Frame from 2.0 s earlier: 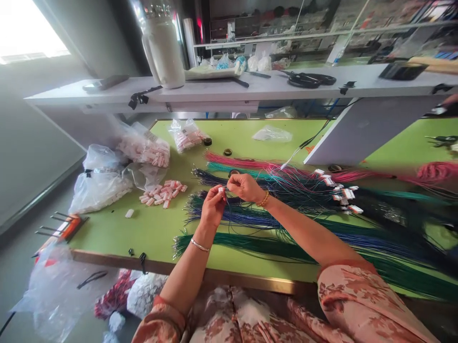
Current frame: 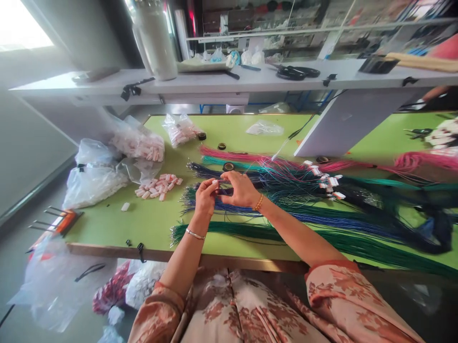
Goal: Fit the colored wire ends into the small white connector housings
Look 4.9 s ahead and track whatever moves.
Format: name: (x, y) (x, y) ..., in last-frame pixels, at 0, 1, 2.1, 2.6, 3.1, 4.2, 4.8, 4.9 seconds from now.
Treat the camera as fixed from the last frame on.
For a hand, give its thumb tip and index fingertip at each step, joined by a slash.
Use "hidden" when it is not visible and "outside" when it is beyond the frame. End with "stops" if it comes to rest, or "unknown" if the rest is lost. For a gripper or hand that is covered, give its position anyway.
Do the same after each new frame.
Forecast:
small white connector housing: (217, 183) (313, 170) hidden hidden hidden hidden hidden hidden
small white connector housing: hidden hidden hidden (160, 205) (172, 215) (196, 214) (194, 225) (193, 224)
left hand: (217, 183)/(214, 181) (232, 195)/(229, 187) (165, 200)/(166, 197) (164, 207)/(161, 201) (172, 218)/(172, 209) (198, 218)/(196, 211) (199, 228)/(196, 222) (197, 227)/(195, 221)
right hand: (221, 195)/(221, 181) (310, 168)/(321, 162) (212, 225)/(213, 225) (195, 226)/(195, 222) (183, 220)/(187, 221) (202, 223)/(205, 224) (207, 217)/(209, 220) (208, 210)/(209, 212)

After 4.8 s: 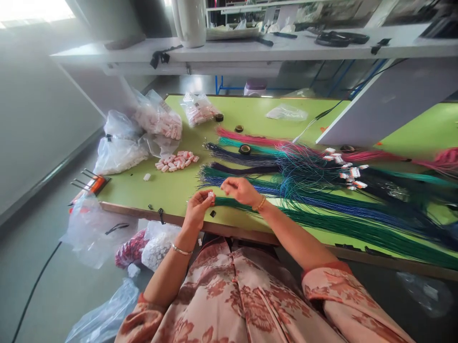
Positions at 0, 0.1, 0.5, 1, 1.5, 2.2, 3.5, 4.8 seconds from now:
small white connector housing: (210, 194) (210, 194) (209, 194) (208, 196) (210, 192) (217, 187) (216, 191) (211, 187)
blue wire: hidden hidden hidden hidden (281, 193) (287, 200) (287, 200) hidden
left hand: (215, 196)/(212, 193) (214, 196)/(211, 192) (212, 196)/(209, 192) (211, 197)/(210, 193) (212, 194)/(210, 189) (218, 189)/(215, 183) (220, 191)/(216, 189) (214, 187)/(211, 185)
right hand: (223, 189)/(224, 193) (224, 184)/(224, 187) (221, 184)/(220, 186) (221, 179)/(221, 180) (205, 179)/(207, 180) (226, 190)/(228, 194) (223, 190)/(224, 193) (212, 167)/(212, 169)

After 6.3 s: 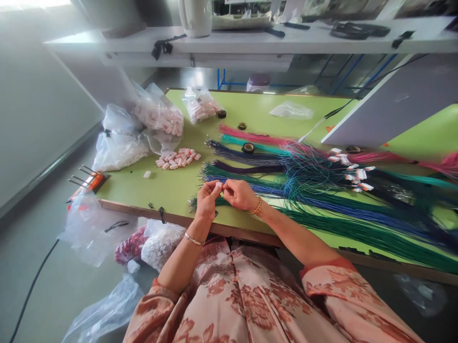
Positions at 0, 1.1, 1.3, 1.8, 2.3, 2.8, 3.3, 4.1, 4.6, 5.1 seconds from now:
black wire: hidden hidden hidden (291, 169) (285, 170) (286, 179) (287, 181) (288, 180) hidden hidden
right hand: (225, 191)/(226, 194) (234, 166)/(235, 167) (232, 168)/(233, 168) (234, 160)/(233, 161) (219, 167)/(220, 168) (228, 181)/(229, 181) (228, 181)/(229, 182) (227, 179)/(228, 182) (228, 158)/(227, 161) (237, 152)/(236, 153)

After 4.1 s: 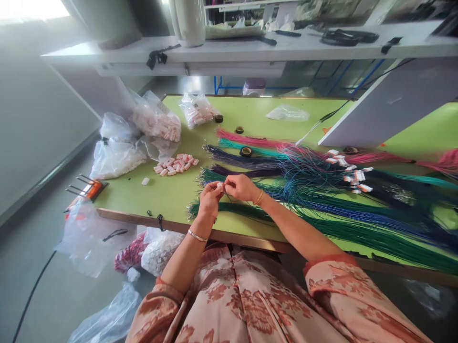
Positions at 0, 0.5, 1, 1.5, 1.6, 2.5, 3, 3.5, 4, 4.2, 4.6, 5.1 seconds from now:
small white connector housing: (220, 186) (217, 185) (217, 185) (226, 169) stops
teal wire: hidden hidden hidden hidden hidden hidden hidden hidden hidden (287, 154) (271, 150) (287, 165)
left hand: (223, 185)/(218, 184) (219, 184)/(216, 184) (220, 184)/(216, 184) (230, 169)/(226, 166) (230, 169)/(226, 166) (230, 170)/(226, 169) (232, 170)/(226, 170) (227, 169)/(222, 169) stops
right hand: (226, 185)/(226, 187) (226, 163)/(225, 165) (235, 157)/(234, 158) (235, 168)/(236, 170) (236, 169)/(237, 171) (235, 172)/(237, 174) (233, 173)/(234, 176) (234, 157)/(232, 160) (231, 154)/(230, 155) (231, 151)/(230, 152) (204, 147)/(204, 148) (233, 168)/(234, 171)

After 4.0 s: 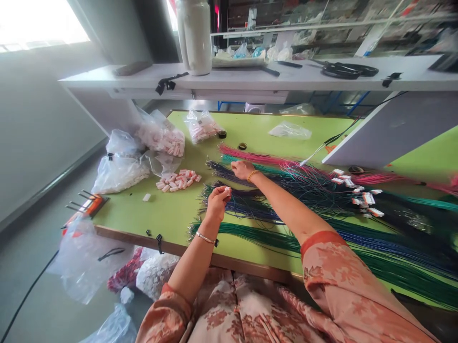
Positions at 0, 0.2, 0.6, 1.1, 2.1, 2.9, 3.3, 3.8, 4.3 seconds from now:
teal wire: hidden (292, 174) (276, 170) (293, 187) (296, 193) hidden hidden hidden hidden
right hand: (235, 171)/(234, 172) (235, 168)/(234, 169) (208, 165)/(208, 166) (237, 188)/(238, 190) (237, 191)/(237, 194) (241, 174)/(239, 175) (245, 163)/(243, 161) (247, 159)/(245, 159) (238, 157)/(239, 158)

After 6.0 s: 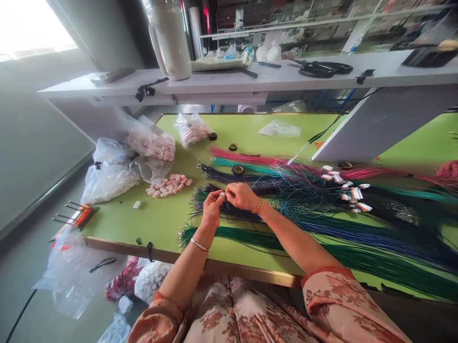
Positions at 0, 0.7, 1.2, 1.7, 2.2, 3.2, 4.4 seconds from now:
small white connector housing: (223, 194) (219, 194) (220, 194) (221, 195) (220, 195) (220, 194) (225, 184)
pink wire: hidden hidden hidden (288, 162) (275, 163) (273, 172) (282, 177)
left hand: (225, 194)/(221, 192) (223, 193)/(219, 189) (223, 193)/(220, 191) (224, 193)/(221, 191) (223, 193)/(221, 190) (224, 192)/(221, 190) (228, 184)/(223, 184)
right hand: (227, 194)/(228, 196) (231, 177)/(230, 179) (237, 158)/(235, 158) (235, 152)/(234, 153) (212, 161)/(214, 163) (229, 193)/(230, 193) (224, 204)/(224, 178)

